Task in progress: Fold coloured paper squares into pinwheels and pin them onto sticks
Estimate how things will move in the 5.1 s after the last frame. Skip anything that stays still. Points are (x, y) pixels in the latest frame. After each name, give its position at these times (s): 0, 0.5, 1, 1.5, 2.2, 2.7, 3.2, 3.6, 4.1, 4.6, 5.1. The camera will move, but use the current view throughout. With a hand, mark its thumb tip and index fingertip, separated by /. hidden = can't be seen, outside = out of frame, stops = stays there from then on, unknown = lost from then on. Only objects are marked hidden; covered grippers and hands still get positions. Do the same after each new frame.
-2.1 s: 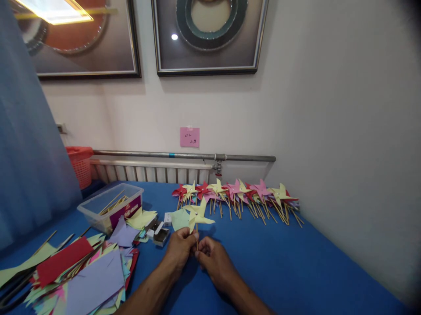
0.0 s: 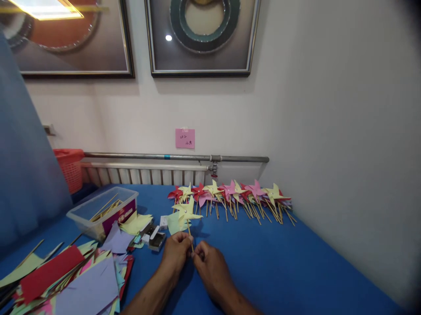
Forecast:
pale yellow paper pinwheel on a stick: (187, 213) (188, 213) (188, 213) (190, 212) (191, 211) (244, 190) stops
light green pinwheel paper: (176, 223) (176, 223) (176, 223) (176, 223) (176, 223) (176, 223) (176, 223) (176, 223) (176, 223) (185, 218) (214, 234)
left hand: (196, 233)/(191, 241) (196, 235)/(191, 243) (197, 238)/(192, 244) (195, 241)/(193, 247) (194, 240)/(193, 249) (195, 243)/(194, 252) (196, 245)/(195, 254) (196, 244)/(195, 254) (199, 258)/(199, 265) (180, 235)/(184, 234) (206, 251)/(211, 249)
right hand: (196, 254)/(194, 258) (196, 252)/(194, 257) (196, 251)/(195, 255) (198, 248)/(198, 255) (200, 245)/(199, 251) (251, 212)/(248, 216) (248, 210)/(248, 214) (207, 262)/(212, 272) (185, 270)/(191, 284) (201, 239)/(201, 250) (213, 231)/(211, 232)

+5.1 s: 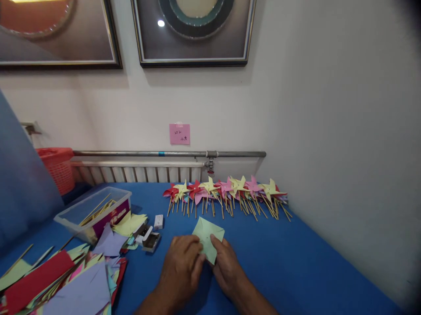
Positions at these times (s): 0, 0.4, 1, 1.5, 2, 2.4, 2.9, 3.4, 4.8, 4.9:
light green pinwheel paper: (207, 238) (198, 248) (199, 249) (199, 249) (200, 252) (202, 251) (202, 251) (200, 248) (193, 255) (193, 256)
left hand: (201, 252)/(206, 249) (195, 240)/(191, 242) (193, 237)/(188, 241) (190, 236)/(185, 238) (187, 242)/(195, 248) (190, 245)/(197, 250) (190, 246)/(198, 251) (189, 234)/(186, 243) (193, 250)/(196, 248) (193, 252)/(197, 250)
right hand: (208, 231)/(206, 231) (198, 239)/(194, 236) (199, 239)/(196, 236) (199, 239)/(195, 236) (198, 238)/(195, 243) (197, 243)/(194, 242) (198, 244)/(196, 239) (199, 243)/(201, 238) (198, 237)/(194, 241) (201, 235)/(197, 241)

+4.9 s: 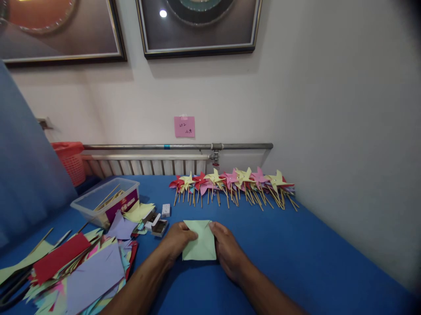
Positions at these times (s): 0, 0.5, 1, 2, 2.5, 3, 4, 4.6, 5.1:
light green pinwheel paper: (199, 240) (200, 243) (200, 244) (201, 246) (201, 246) (201, 247) (202, 243) (198, 235) (196, 227)
left hand: (200, 236)/(203, 236) (200, 238)/(202, 237) (200, 239)/(202, 238) (201, 239)/(202, 239) (202, 240)/(202, 240) (202, 239)/(201, 239) (203, 233)/(200, 237) (198, 229)/(196, 229) (196, 223)/(193, 225)
right hand: (207, 221)/(203, 227) (201, 233)/(204, 231) (201, 237)/(204, 234) (203, 227)/(205, 232) (201, 227)/(204, 233) (198, 230)/(201, 235) (200, 233)/(203, 231) (201, 231)/(204, 213) (197, 238)/(196, 239)

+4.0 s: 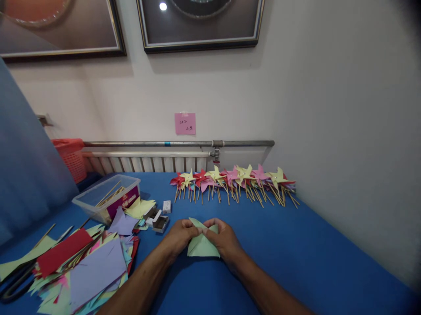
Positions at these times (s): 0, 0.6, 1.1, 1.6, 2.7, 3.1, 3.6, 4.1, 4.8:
light green pinwheel paper: (203, 239) (199, 231) (197, 223) (199, 227) (198, 226) (198, 226) (201, 231) stops
left hand: (204, 229)/(201, 233) (199, 225)/(197, 225) (197, 219)/(194, 221) (203, 225)/(199, 223) (198, 222)/(196, 225) (199, 224)/(198, 226) (203, 229)/(202, 230) stops
right hand: (201, 229)/(204, 227) (202, 227)/(205, 209) (198, 234)/(197, 234) (202, 227)/(205, 233) (206, 223)/(206, 230) (207, 227)/(204, 226) (205, 225)/(205, 223) (203, 226)/(206, 211) (203, 230)/(205, 213)

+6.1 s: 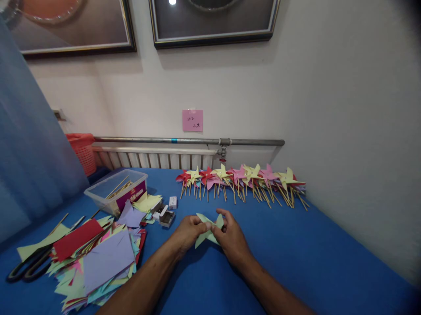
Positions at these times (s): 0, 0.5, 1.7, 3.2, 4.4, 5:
right hand: (211, 224)/(214, 209) (212, 219)/(214, 211) (208, 226)/(209, 227) (210, 221)/(212, 222) (206, 226)/(209, 226) (208, 223)/(209, 229)

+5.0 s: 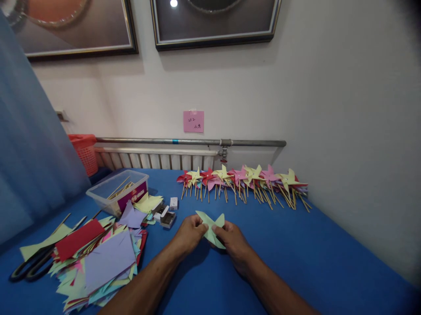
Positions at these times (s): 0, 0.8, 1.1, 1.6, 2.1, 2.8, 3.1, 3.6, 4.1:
left hand: (212, 225)/(209, 229) (214, 227)/(207, 229) (212, 226)/(206, 229) (174, 204)/(171, 206) (162, 204)/(162, 210) (162, 212)/(163, 214) (163, 213)/(163, 216) (159, 208)/(158, 210) (180, 205)/(182, 210)

